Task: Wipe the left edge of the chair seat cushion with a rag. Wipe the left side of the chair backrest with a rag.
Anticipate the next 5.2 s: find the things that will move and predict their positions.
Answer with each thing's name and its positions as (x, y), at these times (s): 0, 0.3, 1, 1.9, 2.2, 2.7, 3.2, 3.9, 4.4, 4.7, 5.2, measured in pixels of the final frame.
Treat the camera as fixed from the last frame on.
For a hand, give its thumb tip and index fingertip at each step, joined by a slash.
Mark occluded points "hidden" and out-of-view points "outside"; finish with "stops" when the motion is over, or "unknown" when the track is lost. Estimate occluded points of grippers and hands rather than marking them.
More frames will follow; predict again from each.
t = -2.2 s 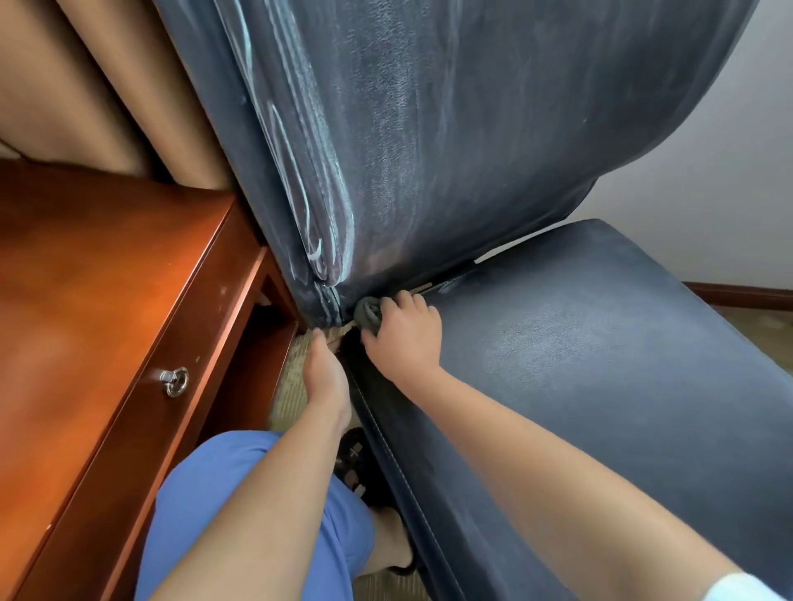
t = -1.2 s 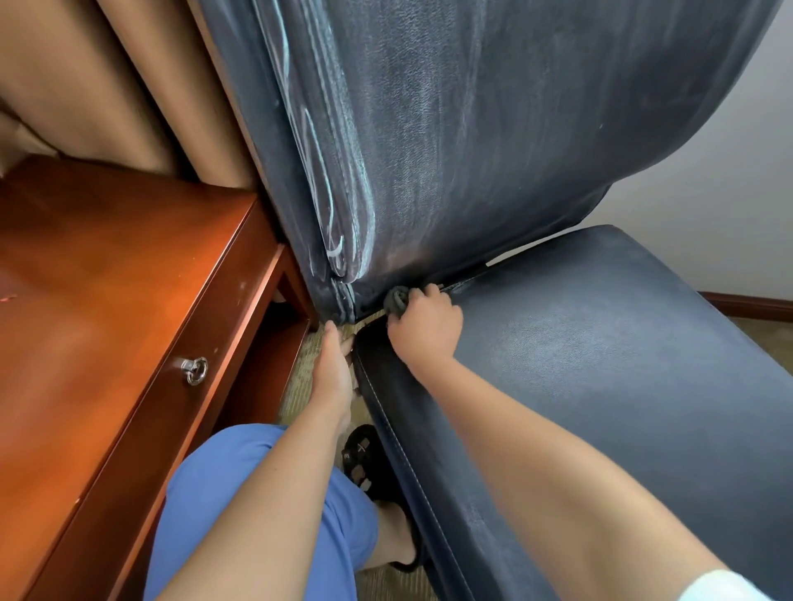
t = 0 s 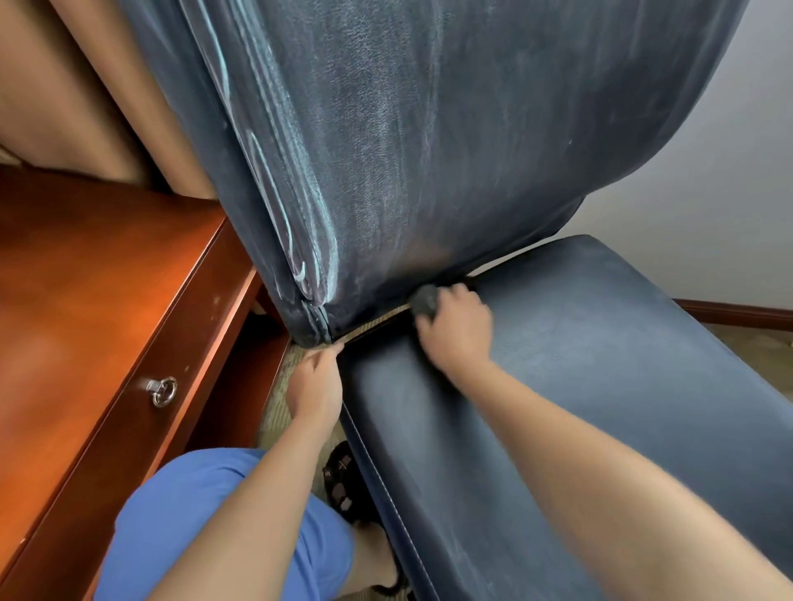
gray-green rag: (425, 301) (429, 291) (339, 352) (392, 400) (386, 350) (337, 162) hidden hidden hidden hidden hidden
dark gray leather office chair: (477, 238) (476, 240) (472, 241) (472, 241) (476, 233) (457, 232) (419, 285) (389, 327) (379, 323) (392, 281) (420, 271)
left hand: (330, 345)/(341, 339) (326, 330)/(355, 337) (291, 354)/(315, 352) (229, 275)/(223, 253) (198, 173)/(211, 160) (93, 61)/(169, 102) unknown
right hand: (423, 309)/(439, 303) (429, 301)/(445, 290) (337, 360)/(346, 336) (385, 417)/(402, 416) (378, 369)/(378, 345) (310, 188)/(314, 152) unknown

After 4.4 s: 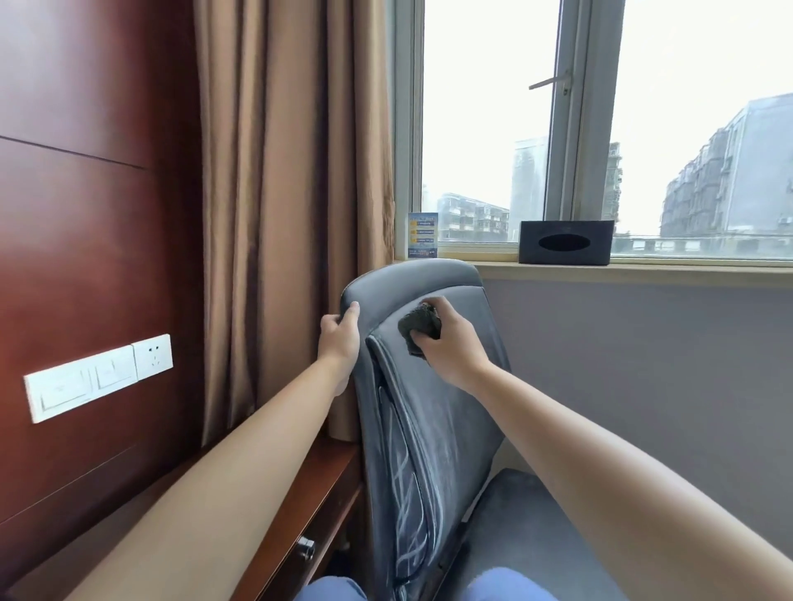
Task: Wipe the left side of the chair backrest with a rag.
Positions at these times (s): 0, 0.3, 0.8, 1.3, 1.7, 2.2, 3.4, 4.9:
gray-green rag: (419, 323) (402, 321) (396, 317) (393, 312) (392, 316) (391, 315) (396, 308) (377, 326)
dark gray leather office chair: (449, 468) (453, 453) (462, 447) (459, 442) (450, 448) (449, 442) stops
left hand: (356, 298)/(352, 317) (355, 301)/(355, 304) (363, 300)/(366, 301) (365, 298)/(371, 300) (365, 299)/(371, 305) stops
right hand: (419, 331)/(418, 304) (404, 328)/(394, 301) (390, 321)/(388, 304) (388, 317)/(384, 305) (385, 323)/(390, 310) (386, 321)/(391, 305) (391, 311)/(398, 312) (372, 325)/(373, 317)

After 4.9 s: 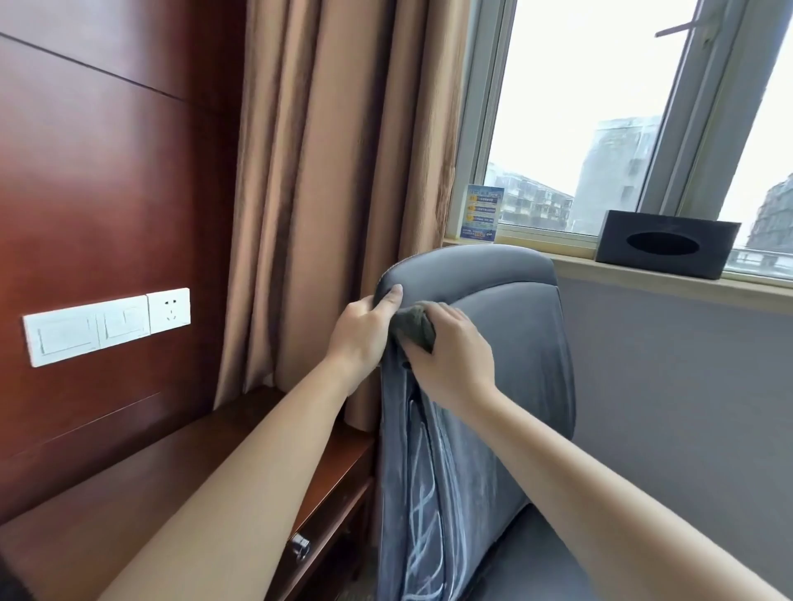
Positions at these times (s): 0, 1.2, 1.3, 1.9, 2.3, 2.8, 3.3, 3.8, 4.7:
gray-green rag: (413, 327) (429, 373) (429, 354) (442, 380) (426, 346) (419, 337) (413, 410) (411, 400) (413, 399)
dark gray leather office chair: (481, 473) (484, 490) (485, 486) (490, 490) (484, 489) (490, 501) stops
left hand: (401, 281)/(408, 300) (402, 288)/(410, 306) (403, 288)/(409, 304) (400, 290)/(408, 305) (398, 297)/(406, 307) (398, 320)/(407, 331) (398, 320)/(405, 342) (395, 318)/(395, 349) (400, 320)/(392, 357)
right hand: (406, 324)/(409, 314) (412, 369)/(413, 351) (419, 348)/(416, 337) (435, 379)/(430, 363) (416, 340)/(418, 329) (412, 330)/(416, 316) (421, 421)/(414, 400) (417, 409)/(409, 389) (427, 409)/(413, 382)

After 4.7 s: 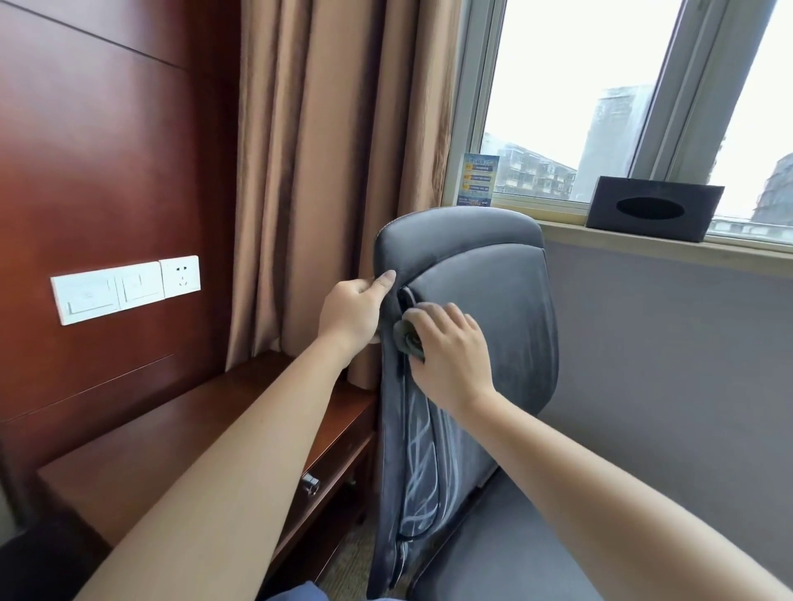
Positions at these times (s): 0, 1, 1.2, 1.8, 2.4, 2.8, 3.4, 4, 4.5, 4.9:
gray-green rag: (408, 337) (409, 361) (406, 338) (425, 271) (470, 244) (448, 250) (466, 247) (480, 242) (441, 262) (454, 251)
dark gray leather office chair: (471, 424) (473, 423) (473, 422) (480, 398) (482, 375) (487, 373) (486, 370) (486, 372) stops
left hand: (396, 268)/(390, 304) (401, 270)/(380, 315) (402, 272)/(378, 315) (409, 232)/(390, 206) (402, 230)/(395, 215) (432, 210)/(424, 204) (434, 209)/(426, 204) (438, 213)/(423, 219) (438, 216)/(429, 202) (432, 216)/(416, 211)
right hand: (420, 346)/(408, 323) (415, 364)/(406, 344) (409, 344)/(403, 323) (416, 269)/(420, 255) (466, 244)/(469, 242) (448, 251)/(448, 242) (460, 247)/(460, 242) (474, 242)/(477, 241) (437, 261)/(439, 251) (449, 248)/(450, 245)

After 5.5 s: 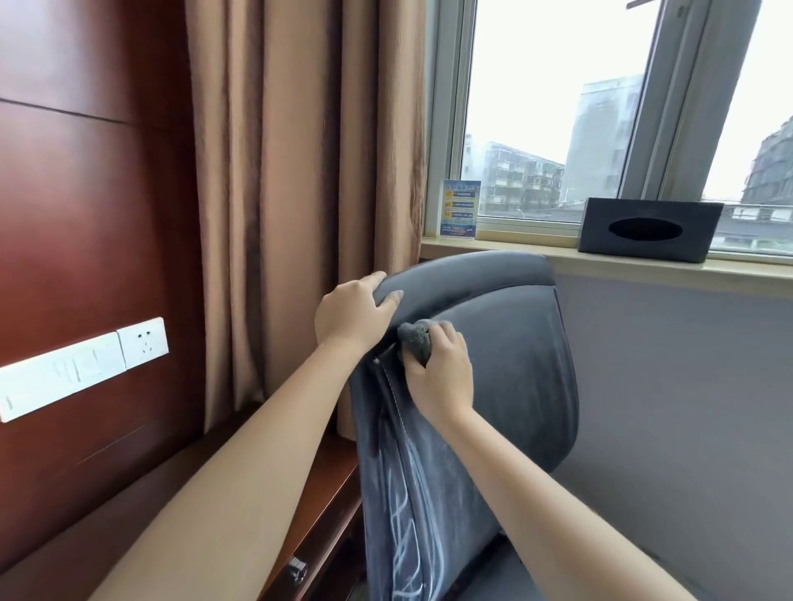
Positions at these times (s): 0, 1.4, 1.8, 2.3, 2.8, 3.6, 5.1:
gray-green rag: (415, 340) (402, 421) (413, 451) (418, 476) (412, 475) (420, 488) (423, 512)
dark gray leather office chair: (476, 477) (459, 558) outside outside outside (464, 590) (457, 574)
left hand: (397, 287)/(380, 266) (363, 315)/(338, 326) (355, 340)/(331, 344) (351, 380)/(336, 372) (347, 428)/(353, 437) (353, 479)/(349, 508) (360, 481)/(365, 464)
right hand: (408, 341)/(412, 324) (392, 423)/(397, 394) (399, 452)/(406, 445) (407, 479)/(404, 454) (399, 472)/(395, 451) (404, 486)/(401, 467) (410, 507)/(411, 486)

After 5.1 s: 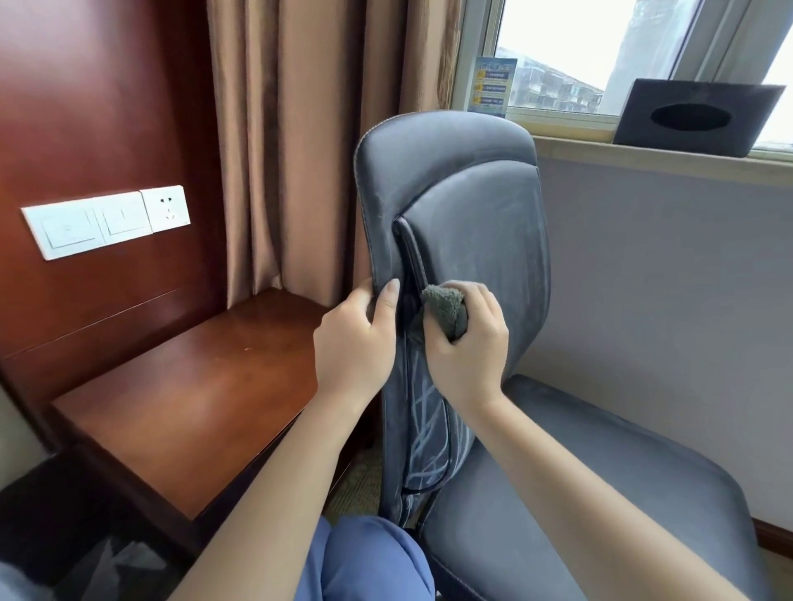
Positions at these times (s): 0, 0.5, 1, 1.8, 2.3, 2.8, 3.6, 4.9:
gray-green rag: (445, 310) (446, 304) (444, 341) (446, 301) (449, 331) (455, 339) (441, 349) (441, 366)
left hand: (390, 276)/(392, 275) (390, 281)/(388, 284) (389, 302)/(380, 276) (391, 304)/(384, 273) (390, 306)/(380, 273) (390, 325)/(383, 299) (389, 329)/(377, 309) (392, 339)/(385, 317)
right hand: (434, 301)/(434, 293) (432, 294)/(437, 285) (430, 330)/(436, 320) (433, 288)/(437, 282) (434, 321)/(437, 312) (440, 327)/(442, 323) (434, 341)/(439, 328) (429, 357)/(439, 340)

